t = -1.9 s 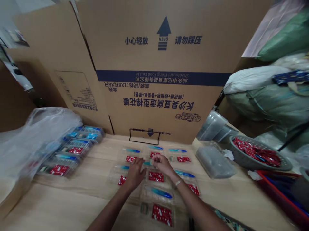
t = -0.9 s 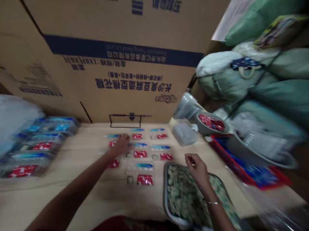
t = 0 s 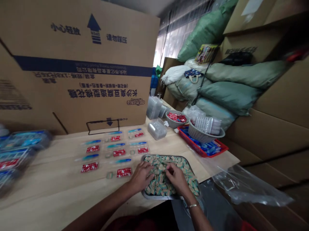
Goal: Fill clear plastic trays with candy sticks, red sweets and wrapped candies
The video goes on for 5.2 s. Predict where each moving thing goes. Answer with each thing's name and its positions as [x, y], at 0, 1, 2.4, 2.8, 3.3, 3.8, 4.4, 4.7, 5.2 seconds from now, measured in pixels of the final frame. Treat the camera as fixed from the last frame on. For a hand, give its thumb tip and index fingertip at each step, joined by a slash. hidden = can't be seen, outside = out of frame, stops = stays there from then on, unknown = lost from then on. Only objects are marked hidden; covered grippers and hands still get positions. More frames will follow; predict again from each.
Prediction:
bunch of green-and-tan wrapped candies: hidden [155, 170] [152, 168] [153, 168] [150, 168] [151, 167] [151, 168] [146, 167] [153, 167]
left hand: [153, 176]/[156, 170] [158, 169]/[155, 170] [154, 169]/[152, 168] [155, 169]/[153, 169] [152, 169]/[151, 166] [152, 169]/[151, 168] [153, 170]/[152, 168] [149, 169]/[148, 167] [156, 170]/[154, 167]
right hand: [166, 171]/[166, 171] [165, 167]/[162, 167] [161, 164]/[160, 166] [152, 168]/[152, 170] [161, 166]/[158, 167] [153, 170]/[154, 174] [151, 170]/[151, 172] [164, 165]/[161, 166] [159, 166]/[157, 168]

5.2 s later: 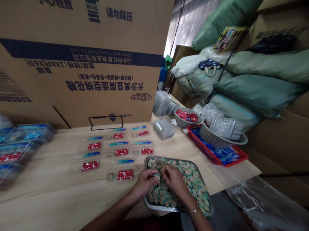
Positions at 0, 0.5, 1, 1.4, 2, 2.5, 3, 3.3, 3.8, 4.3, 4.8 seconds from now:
bunch of green-and-tan wrapped candies: [157, 176] [152, 173] [92, 181] [66, 171] [70, 170] [74, 170] stops
bunch of green-and-tan wrapped candies: hidden hidden hidden hidden hidden hidden hidden [164, 177] [158, 176] [158, 179] [155, 179]
left hand: [161, 178]/[159, 172] [156, 176]/[154, 170] [94, 182]/[94, 181] [63, 177]/[62, 170] [76, 179]/[78, 171] [103, 182]/[106, 177] [158, 176]/[160, 178] [166, 177]/[163, 175] [161, 176]/[156, 172] [161, 181]/[158, 177] [157, 182]/[154, 176]
right hand: [164, 172]/[162, 173] [154, 173]/[156, 177] [97, 182]/[96, 183] [73, 171]/[69, 173] [84, 168]/[80, 169] [194, 197]/[192, 197] [175, 177]/[171, 177] [168, 178]/[165, 180] [166, 182]/[163, 183] [160, 180]/[158, 181] [163, 173]/[159, 174]

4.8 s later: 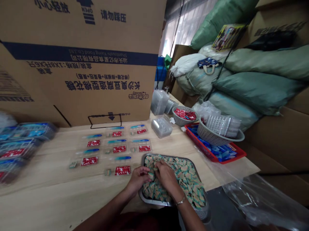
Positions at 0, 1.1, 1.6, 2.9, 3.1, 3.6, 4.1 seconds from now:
bunch of green-and-tan wrapped candies: [150, 175] [147, 176] [145, 174] [123, 170] [106, 173] [92, 178] hidden
left hand: [152, 178]/[150, 172] [148, 179]/[147, 174] [147, 176]/[146, 173] [124, 171]/[123, 169] [106, 173]/[108, 172] [91, 178]/[94, 177] [75, 154]/[73, 147]
right hand: [158, 170]/[155, 171] [159, 166]/[154, 165] [157, 162]/[154, 164] [126, 170]/[126, 171] [108, 172]/[112, 172] [96, 178]/[98, 178] [93, 152]/[94, 152]

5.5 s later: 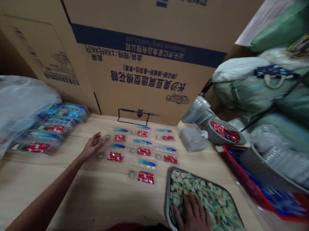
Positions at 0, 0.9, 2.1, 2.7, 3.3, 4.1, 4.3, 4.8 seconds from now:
clear plastic candy tray: [142, 173] [141, 182] [111, 154] [114, 158] [118, 165] [125, 166] stops
clear plastic candy tray: [167, 156] [165, 155] [139, 150] [140, 156] [149, 158] hidden hidden hidden
clear plastic candy tray: [165, 135] [165, 135] [165, 135] [165, 135] [165, 135] [162, 136] [160, 138] [155, 137]
left hand: [104, 142]/[101, 134] [132, 207]/[140, 180] [105, 168]/[116, 145] [108, 173]/[119, 148] [106, 158]/[108, 148] [114, 160]/[113, 149] [112, 158]/[112, 149] [111, 148]/[110, 139]
right hand: [174, 208]/[183, 196] [167, 165]/[165, 150] [141, 163]/[139, 141] [142, 170]/[141, 144] [151, 170]/[147, 146] [164, 146]/[163, 131] [163, 148]/[163, 134] [156, 146]/[154, 130]

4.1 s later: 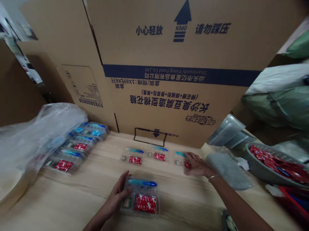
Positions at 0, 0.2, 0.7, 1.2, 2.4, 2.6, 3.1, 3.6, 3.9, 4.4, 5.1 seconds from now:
clear plastic candy tray: [184, 160] [182, 163] [175, 161] [154, 157] [128, 155] [133, 156] [142, 171] [142, 202] [138, 191] [138, 189] [117, 152]
left hand: [130, 188]/[129, 171] [128, 184]/[128, 172] [127, 169]/[127, 159] [129, 172]/[127, 161] [120, 161]/[116, 154] [125, 156]/[122, 150] [131, 170]/[130, 160] [130, 195]/[128, 183] [128, 185]/[126, 176] [126, 187]/[122, 173] [125, 169]/[124, 154]
right hand: [187, 174]/[184, 153] [186, 177]/[184, 157] [177, 173]/[174, 152] [158, 167]/[156, 147] [134, 170]/[131, 146] [138, 157]/[142, 145] [154, 169]/[158, 157] [151, 215]/[153, 186] [145, 203]/[148, 177] [150, 192]/[151, 178] [148, 186]/[147, 173]

